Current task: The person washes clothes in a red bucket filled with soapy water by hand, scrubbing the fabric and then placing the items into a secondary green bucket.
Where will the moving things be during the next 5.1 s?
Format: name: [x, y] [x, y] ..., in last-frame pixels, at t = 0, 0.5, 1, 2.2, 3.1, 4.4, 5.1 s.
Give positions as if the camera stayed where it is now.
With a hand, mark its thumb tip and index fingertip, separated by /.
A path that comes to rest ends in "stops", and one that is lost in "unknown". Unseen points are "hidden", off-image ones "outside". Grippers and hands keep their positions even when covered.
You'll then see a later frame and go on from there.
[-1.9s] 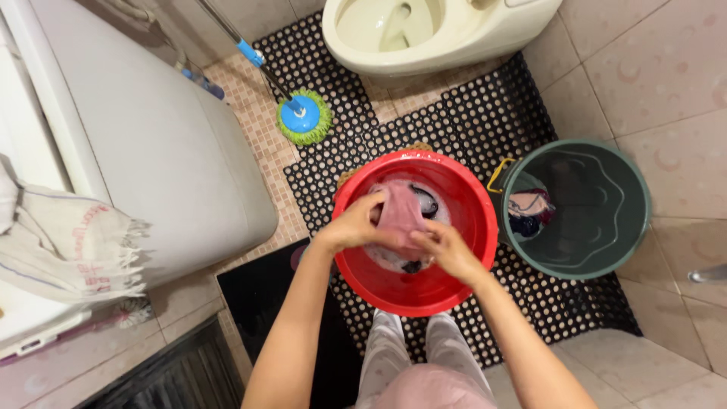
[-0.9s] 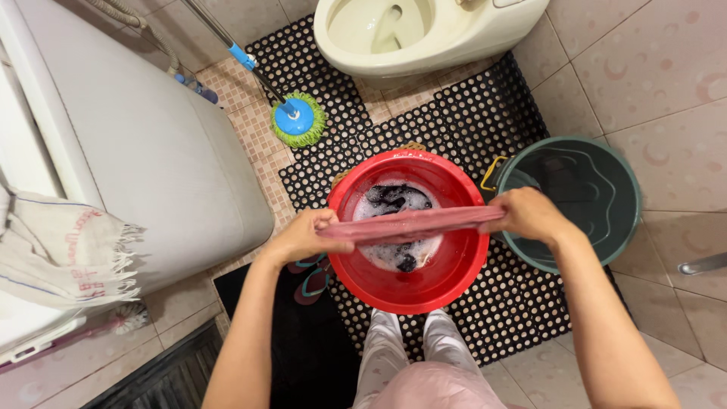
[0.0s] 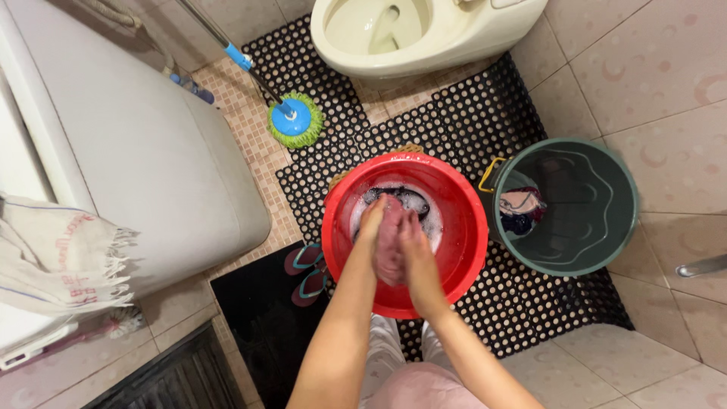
pink underwear: [390, 239] [377, 228] [375, 234] [524, 200] stops
black underwear: [403, 266] [403, 266] [403, 266] [403, 266] [402, 228] [427, 244] [426, 225]
left hand: [381, 195]/[389, 202] [374, 190]/[380, 205] [369, 201]/[380, 214] [361, 232]/[366, 225] [409, 247]/[395, 223] [340, 236]/[345, 215] [373, 213]/[356, 191]
right hand: [403, 233]/[400, 224] [383, 229]/[377, 244] [380, 235]/[377, 246] [437, 209]/[434, 204] [414, 236]/[410, 223] [516, 198]/[512, 183] [492, 233]/[468, 195]

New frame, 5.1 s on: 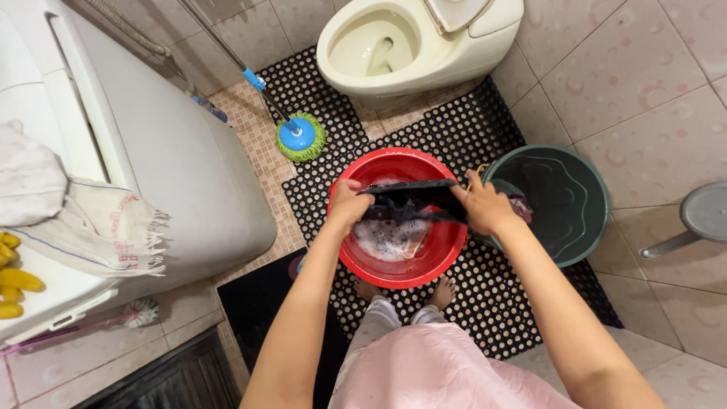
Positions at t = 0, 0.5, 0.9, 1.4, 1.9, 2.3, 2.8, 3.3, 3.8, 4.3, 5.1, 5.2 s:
black underwear: [411, 200] [417, 215] [386, 223] [406, 190] [407, 197] [427, 195] [390, 227] [392, 226] [396, 265] [385, 225] [393, 219] [384, 204]
left hand: [369, 201]/[354, 183] [381, 230]/[385, 212] [385, 204]/[391, 207] [401, 198]/[400, 195] [400, 186]/[392, 164] [398, 240]/[394, 237] [391, 221]/[389, 221] [378, 211]/[366, 206] [384, 227]/[376, 230] [378, 199]/[381, 202] [389, 195]/[400, 200] [383, 186]/[392, 198]
right hand: [472, 216]/[451, 184] [455, 205]/[447, 196] [398, 232]/[395, 222] [433, 176]/[435, 178] [403, 194]/[399, 200] [436, 165]/[418, 175] [407, 234]/[411, 232] [398, 206]/[407, 209] [396, 238]/[403, 241] [394, 209]/[398, 213] [395, 168]/[393, 187] [381, 194]/[383, 214]

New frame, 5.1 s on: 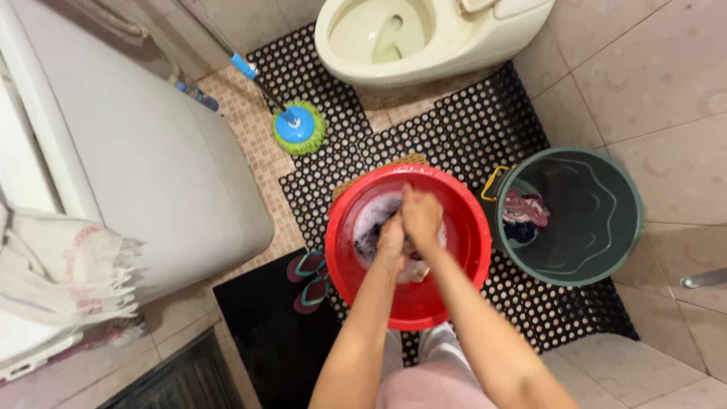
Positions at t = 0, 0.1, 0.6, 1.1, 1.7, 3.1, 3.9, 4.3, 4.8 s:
black underwear: [404, 235] [395, 219] [393, 223] [401, 234] [397, 233] [408, 227] [404, 235] [400, 236] [389, 222]
left hand: [400, 207]/[412, 213] [391, 194]/[402, 209] [387, 191]/[396, 205] [384, 207]/[396, 216] [375, 229]/[365, 231] [405, 221]/[418, 235] [419, 244]/[401, 245] [418, 223]/[418, 226] [393, 212]/[405, 219]
right hand: [408, 183]/[406, 202] [393, 212]/[394, 232] [388, 231]/[387, 254] [390, 235]/[387, 247] [391, 215]/[395, 221] [417, 202]/[411, 218] [442, 204]/[440, 232] [410, 214]/[397, 220] [413, 192]/[414, 210]

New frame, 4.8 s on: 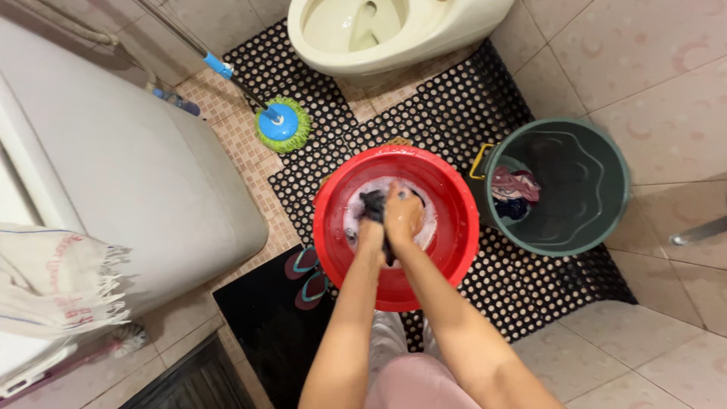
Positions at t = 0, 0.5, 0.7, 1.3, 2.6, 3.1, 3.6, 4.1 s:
black underwear: [378, 214] [394, 222] [379, 217] [494, 191] [518, 190] stops
beige bra: [410, 248] [410, 248] [410, 248] [410, 248] [405, 254] [390, 237] [422, 230] [436, 200]
left hand: [378, 203]/[391, 209] [388, 215]/[395, 221] [373, 196]/[384, 207] [474, 186]/[469, 193] [366, 219]/[368, 209] [397, 252]/[390, 218] [397, 228]/[397, 208] [433, 247]/[413, 195]
right hand: [393, 181]/[396, 199] [410, 193]/[404, 208] [391, 210]/[389, 225] [604, 178]/[604, 179] [376, 264]/[374, 260] [395, 238]/[397, 248] [410, 235]/[407, 197] [416, 200]/[414, 183]

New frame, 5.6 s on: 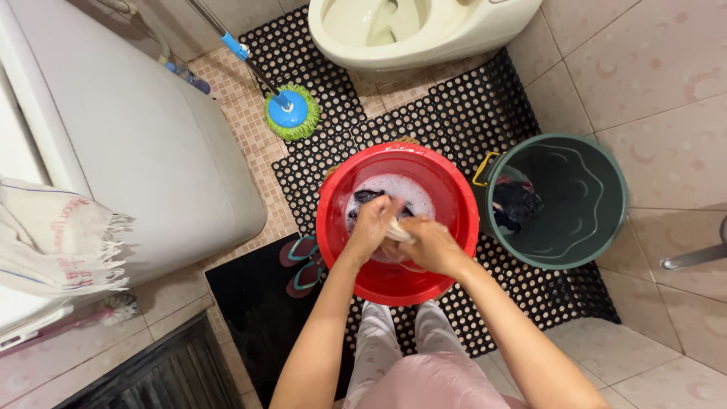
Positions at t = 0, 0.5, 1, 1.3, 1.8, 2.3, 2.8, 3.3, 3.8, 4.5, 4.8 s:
beige bra: [396, 232] [434, 209] [407, 209] [397, 208] [394, 208] [523, 202] [573, 203] [514, 199] stops
black bra: [368, 202] [368, 202] [368, 202] [368, 202] [368, 202] [368, 202] [368, 202] [400, 224] [386, 223] [394, 201] [405, 201]
left hand: [398, 201]/[396, 208] [392, 239]/[397, 236] [369, 209]/[386, 200] [385, 211]/[397, 206] [394, 207]/[397, 215] [526, 220]/[508, 218] [512, 216]/[508, 209] [374, 207]/[375, 203] [393, 213]/[398, 233] [374, 199]/[378, 186] [371, 194]/[382, 180]
right hand: [399, 243]/[394, 225] [475, 228]/[456, 214] [430, 213]/[420, 203] [391, 212]/[403, 204] [400, 207]/[401, 207] [579, 193]/[577, 186] [612, 194]/[645, 189] [397, 230]/[408, 211] [402, 224]/[401, 208] [421, 247]/[425, 236] [429, 209]/[407, 209]

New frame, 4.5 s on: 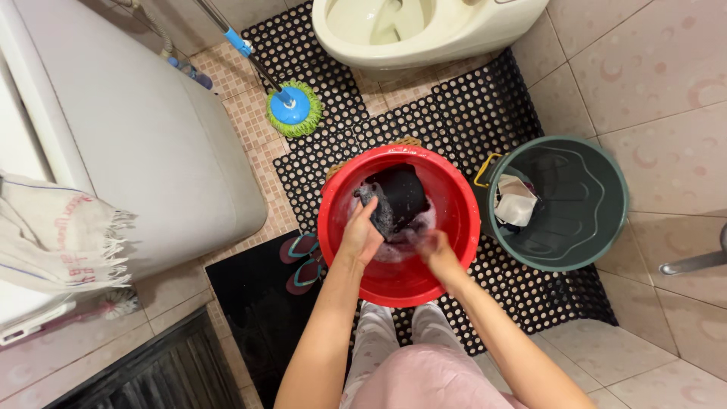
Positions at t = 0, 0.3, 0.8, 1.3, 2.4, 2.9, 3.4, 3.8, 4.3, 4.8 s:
black bra: [394, 200] [403, 199] [383, 213] [387, 228] [381, 212] [403, 214] [389, 212] [401, 213] [398, 203] [416, 231]
left hand: [373, 197]/[378, 184] [370, 192]/[382, 179] [385, 215]/[392, 228] [391, 224]/[402, 234] [396, 210]/[396, 227] [423, 234]/[400, 263] [390, 222]/[397, 227] [382, 202]/[393, 203] [396, 212]/[405, 209] [393, 245]/[367, 221]
right hand: [419, 246]/[423, 234] [428, 208]/[406, 208] [415, 219]/[414, 212] [420, 230]/[413, 232] [404, 217]/[404, 224] [404, 213]/[397, 212] [400, 206]/[396, 203] [407, 238]/[400, 230] [415, 195]/[411, 211] [428, 232]/[422, 225]

